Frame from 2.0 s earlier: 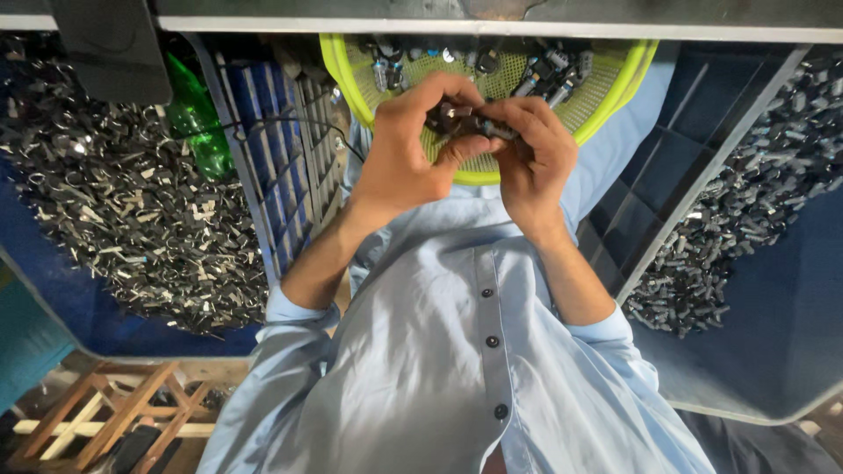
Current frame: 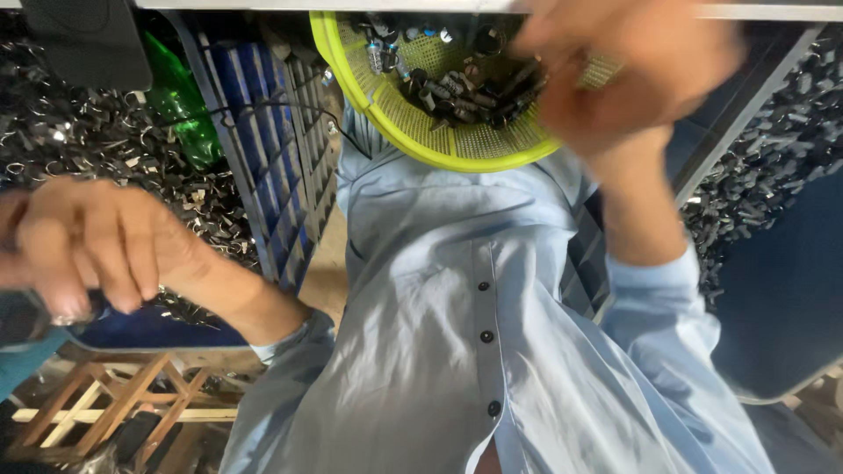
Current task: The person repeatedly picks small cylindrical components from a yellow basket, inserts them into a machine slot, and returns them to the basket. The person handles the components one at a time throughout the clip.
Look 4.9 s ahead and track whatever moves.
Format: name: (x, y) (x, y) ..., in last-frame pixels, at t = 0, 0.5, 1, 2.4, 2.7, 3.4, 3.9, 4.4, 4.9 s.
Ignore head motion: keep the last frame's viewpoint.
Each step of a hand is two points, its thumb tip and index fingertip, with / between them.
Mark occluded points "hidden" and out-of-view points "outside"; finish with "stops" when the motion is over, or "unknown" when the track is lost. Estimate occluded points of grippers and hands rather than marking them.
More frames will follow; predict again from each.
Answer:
gray cylindrical component: hidden hidden (479, 96) (487, 107) (660, 116) hidden hidden hidden hidden
gray cylindrical component with blue cap: hidden hidden hidden hidden hidden (425, 131) (483, 107) (477, 122) (488, 116)
left hand: (26, 228)/(71, 235) (447, 71)/(452, 66) (429, 108)/(436, 97) (457, 120)/(481, 101) (442, 108)/(453, 82) (410, 127)/(418, 117) (454, 120)/(473, 88) (469, 136)/(457, 115) (460, 157)/(449, 136)
right hand: (560, 6)/outside (451, 116)/(471, 109) (487, 88)/(476, 70) (522, 78)/(482, 77) (705, 66)/(684, 73) outside (490, 122)/(506, 100) (481, 124)/(504, 113) (495, 127)/(510, 102)

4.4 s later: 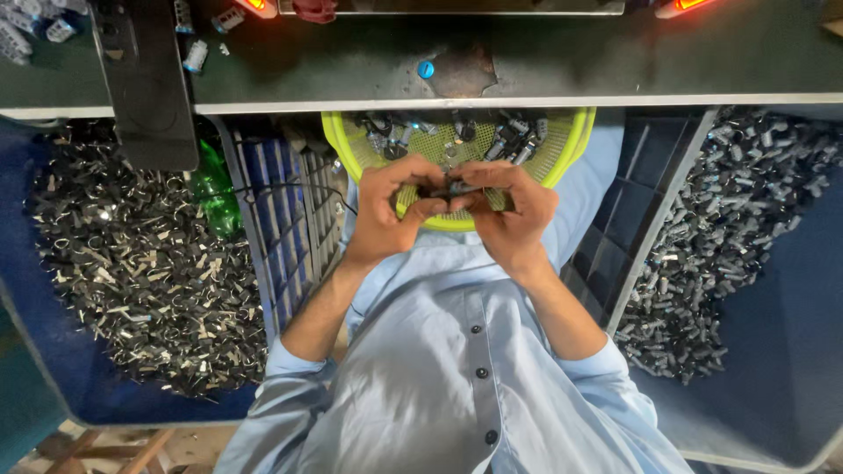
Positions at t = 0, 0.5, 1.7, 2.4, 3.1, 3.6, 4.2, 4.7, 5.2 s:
left hand: (452, 200)/(440, 184) (442, 215)/(432, 197) (396, 167)/(398, 174) (418, 173)/(412, 161) (425, 184)/(422, 165) (425, 159)/(427, 153) (440, 147)/(453, 135) (459, 191)/(476, 172) (484, 189)/(480, 170)
right hand: (463, 192)/(480, 182) (474, 193)/(486, 174) (523, 3)/outside (438, 173)/(446, 146) unknown

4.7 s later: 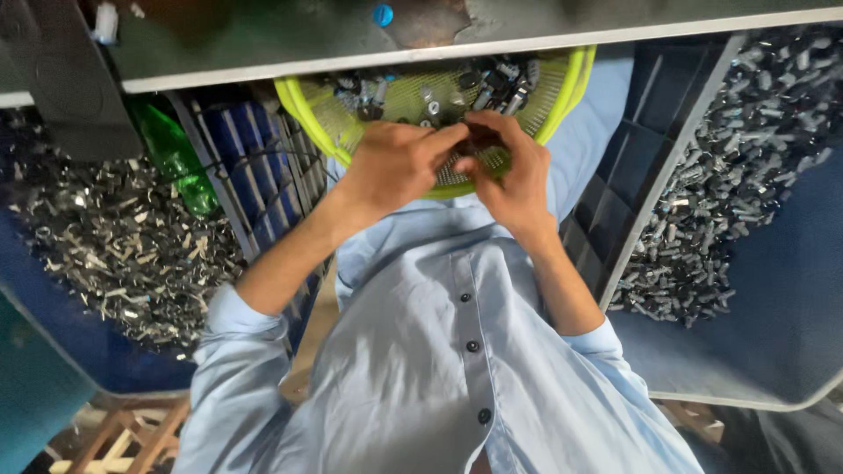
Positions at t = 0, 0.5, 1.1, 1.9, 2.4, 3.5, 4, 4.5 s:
gray cylindrical component with blue cap: hidden (494, 138) (511, 95) hidden hidden hidden hidden hidden
gray cylindrical component: hidden hidden hidden (432, 142) (457, 130) hidden hidden hidden
left hand: (446, 148)/(463, 127) (468, 151)/(461, 131) (409, 146)/(419, 137) (383, 145)/(397, 149) (432, 138)/(420, 122) (452, 130)/(446, 127) (443, 141)/(446, 125) (431, 134)/(438, 115)
right hand: (469, 156)/(477, 120) (497, 141)/(519, 126) (505, 100)/(536, 74) unknown

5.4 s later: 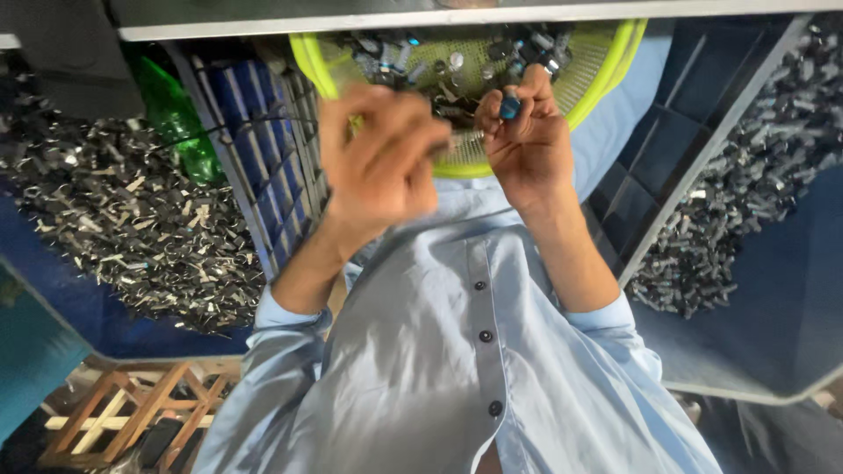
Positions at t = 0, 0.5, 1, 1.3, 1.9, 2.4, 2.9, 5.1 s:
gray cylindrical component with blue cap: hidden hidden (410, 129) (440, 123) (498, 104) hidden hidden hidden
left hand: (425, 142)/(436, 135) (399, 151)/(412, 159) (354, 139)/(364, 148) (423, 133)/(407, 118) (355, 198)/(345, 151) (470, 110)/(457, 101) (493, 123)/(499, 111) (430, 143)/(434, 122)

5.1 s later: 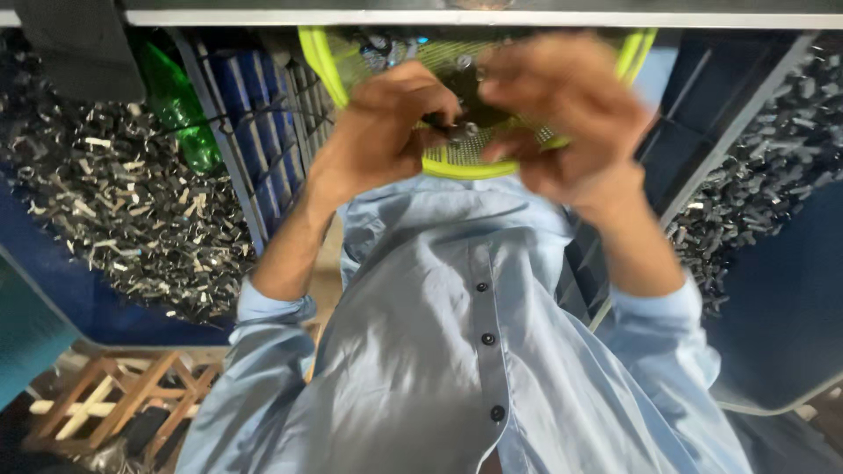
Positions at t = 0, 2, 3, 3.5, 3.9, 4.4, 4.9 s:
gray cylindrical component with blue cap: hidden (445, 136) (564, 58) hidden hidden hidden hidden
gray cylindrical component with blue cap: hidden hidden hidden hidden (447, 142) (486, 136) (535, 129)
left hand: (433, 142)/(438, 121) (401, 159)/(420, 177) (324, 200)/(344, 180) (437, 112)/(450, 104) (424, 141)/(454, 135) (446, 147)/(475, 121) (439, 113)/(450, 92)
right hand: (477, 135)/(499, 90) (504, 63)/(520, 38) (538, 71)/(561, 64) unknown

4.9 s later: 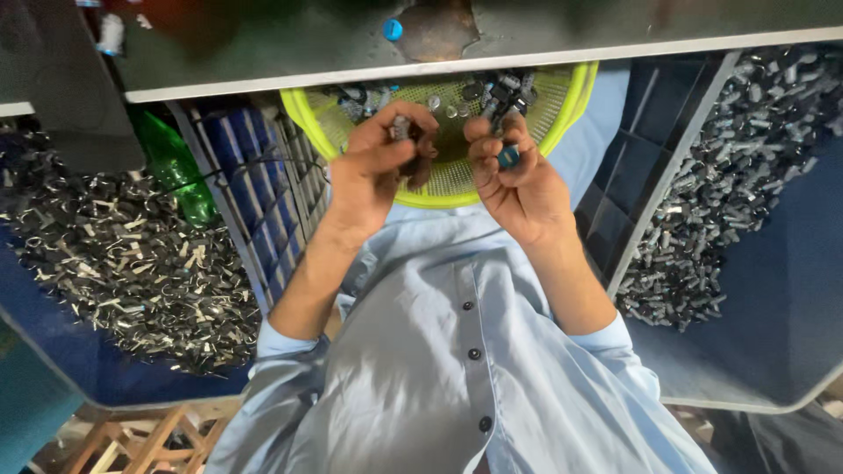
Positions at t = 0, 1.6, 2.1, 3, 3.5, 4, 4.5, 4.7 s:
gray cylindrical component with blue cap: (400, 129) (393, 126) (461, 136) (548, 42) hidden hidden hidden hidden
left hand: (416, 151)/(424, 130) (396, 140)/(385, 109) (436, 159)/(426, 121) (404, 181)/(401, 162) (484, 119)/(488, 98) (489, 72)/(497, 48) (465, 79)/(473, 66) (462, 129)/(469, 96)
right hand: (499, 166)/(514, 134) outside (483, 136)/(474, 122) (543, 49)/(584, 30) unknown

